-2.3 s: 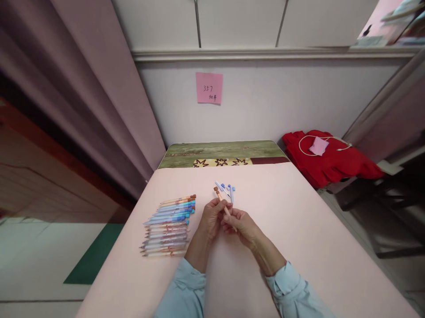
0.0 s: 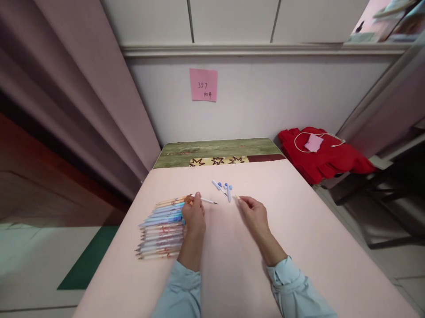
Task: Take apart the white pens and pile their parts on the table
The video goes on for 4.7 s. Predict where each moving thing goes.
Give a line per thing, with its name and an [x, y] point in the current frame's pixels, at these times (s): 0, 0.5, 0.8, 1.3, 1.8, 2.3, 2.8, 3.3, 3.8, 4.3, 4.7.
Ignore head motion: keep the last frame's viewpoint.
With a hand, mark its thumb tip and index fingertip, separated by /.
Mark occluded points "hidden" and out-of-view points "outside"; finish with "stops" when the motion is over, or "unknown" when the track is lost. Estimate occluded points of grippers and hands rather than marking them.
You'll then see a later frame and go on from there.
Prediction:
white pen with brown top: [197, 198] [199, 200] [215, 202] [227, 204] [224, 205] [222, 206] [224, 204] [223, 205] [222, 204] [224, 205] [221, 209]
white pen lower barrel: [239, 200] [228, 204] [229, 205] hidden hidden hidden hidden hidden hidden hidden hidden
white pen refill: [207, 201] [223, 196] stops
left hand: [200, 191]/[196, 201] [210, 195]/[206, 196] [213, 197]/[217, 198] [221, 198]/[226, 195] [221, 199]/[223, 198] [218, 197]/[219, 198] [224, 199]/[229, 200] [224, 199]/[224, 202] [222, 198]/[223, 201] [221, 197]/[228, 199] [221, 199]/[223, 205]
right hand: [240, 201]/[239, 202] [235, 203]/[233, 196] [236, 202]/[232, 204] [228, 206]/[227, 215] [227, 208]/[223, 215] [224, 207]/[219, 217] [227, 204]/[227, 216] [220, 215]/[225, 219] [225, 208]/[226, 214] [226, 204]/[225, 218] [218, 212]/[216, 220]

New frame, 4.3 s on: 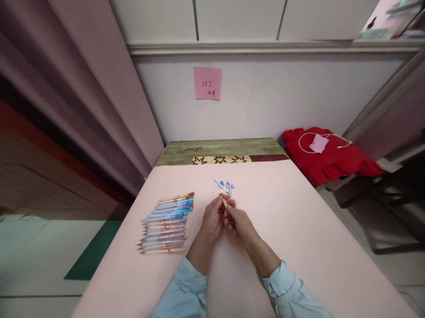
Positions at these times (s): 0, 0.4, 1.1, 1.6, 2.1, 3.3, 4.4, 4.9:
white pen with brown top: [224, 203] [222, 208] [218, 209] [219, 212] [221, 214] [226, 205] [236, 200] [232, 204]
left hand: [222, 195]/[229, 197] [222, 197]/[224, 204] [218, 199]/[220, 206] [218, 199]/[218, 211] [212, 197]/[216, 201] [227, 197]/[225, 198] [223, 201]/[218, 205] [229, 199]/[232, 202]
right hand: [227, 203]/[226, 217] [219, 210]/[216, 218] [217, 212]/[215, 224] [219, 216]/[216, 227] [222, 218]/[226, 232] [231, 210]/[231, 224] [238, 200]/[235, 208] [235, 203]/[233, 214]

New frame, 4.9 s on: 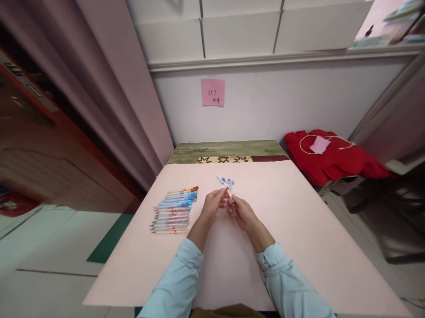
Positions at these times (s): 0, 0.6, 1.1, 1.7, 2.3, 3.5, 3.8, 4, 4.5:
white pen with brown top: [230, 196] [223, 198] [214, 202] [220, 202] [217, 205] [217, 186] stops
left hand: [227, 189]/[229, 193] [224, 193]/[224, 195] [214, 192]/[213, 195] [220, 196]/[218, 198] [217, 199]/[220, 204] [208, 182]/[210, 185] [219, 200]/[215, 192] [222, 200]/[218, 195] [214, 192]/[212, 185]
right hand: [232, 194]/[230, 203] [223, 200]/[224, 210] [247, 187]/[232, 186] [223, 202]/[224, 211] [217, 207]/[217, 217] [238, 194]/[233, 200] [233, 201]/[237, 194] [229, 198]/[232, 192] [231, 192]/[234, 190]

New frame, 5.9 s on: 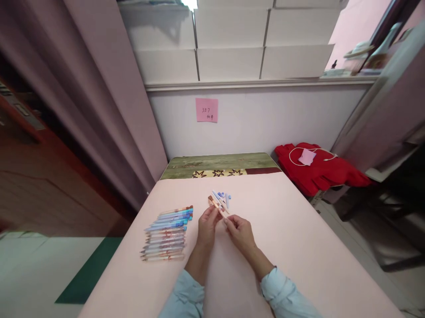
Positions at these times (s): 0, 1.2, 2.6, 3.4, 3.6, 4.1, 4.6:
white pen with brown top: [220, 209] [220, 215] [215, 209] [204, 205] [204, 205] [208, 202] [206, 201]
left hand: [218, 208]/[219, 205] [218, 207]/[221, 209] [212, 203]/[215, 205] stops
right hand: [225, 219]/[225, 224] [221, 217]/[219, 226] [221, 215]/[222, 226] [230, 211]/[227, 215] [230, 212]/[231, 212] [232, 212]/[233, 211] [234, 210]/[234, 207]

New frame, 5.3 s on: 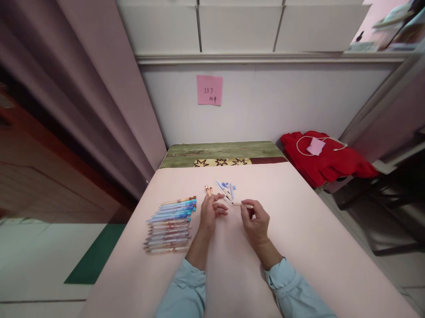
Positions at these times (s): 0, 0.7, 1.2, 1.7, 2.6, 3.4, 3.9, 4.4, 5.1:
white pen with brown top: [208, 193] [210, 193] [213, 195] [225, 200] [228, 202] [224, 206] [221, 203] [225, 199] [226, 197]
white pen refill: [224, 200] [232, 206] stops
left hand: [216, 195]/[217, 197] [220, 197]/[223, 197] [218, 196]/[214, 198] [228, 202]/[227, 202] [228, 199]/[231, 201] [215, 195]/[219, 199] [221, 200]/[220, 195] [230, 202]/[229, 200] [225, 197]/[226, 195]
right hand: [243, 207]/[242, 204] [244, 201]/[244, 199] [245, 201]/[244, 195] [232, 207]/[233, 204] [229, 209]/[229, 209] [224, 212]/[224, 220] [238, 204]/[235, 202] [237, 202]/[237, 201] [236, 201]/[235, 202]

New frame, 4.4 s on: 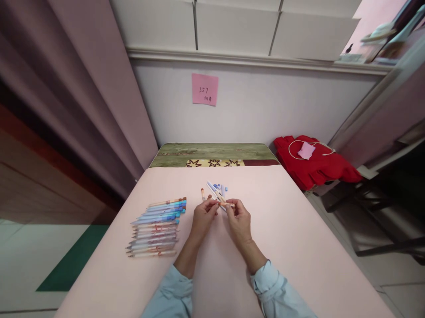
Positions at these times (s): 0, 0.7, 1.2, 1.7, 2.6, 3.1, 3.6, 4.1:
white pen with brown top: [169, 201] [169, 201] [169, 201] [169, 201] [169, 201] [169, 201] [175, 200] [176, 194]
left hand: [220, 205]/[220, 203] [215, 200]/[216, 197] [212, 198]/[207, 192] [208, 199]/[207, 199] [212, 200]/[207, 196] [211, 206]/[209, 202] [181, 201]/[186, 197] [176, 196]/[179, 196]
right hand: [228, 205]/[228, 204] [227, 204]/[225, 205] [223, 206]/[221, 208] [224, 211]/[220, 205] [226, 211]/[232, 201] [217, 208]/[223, 199] [231, 205]/[231, 201] [234, 210]/[231, 208]

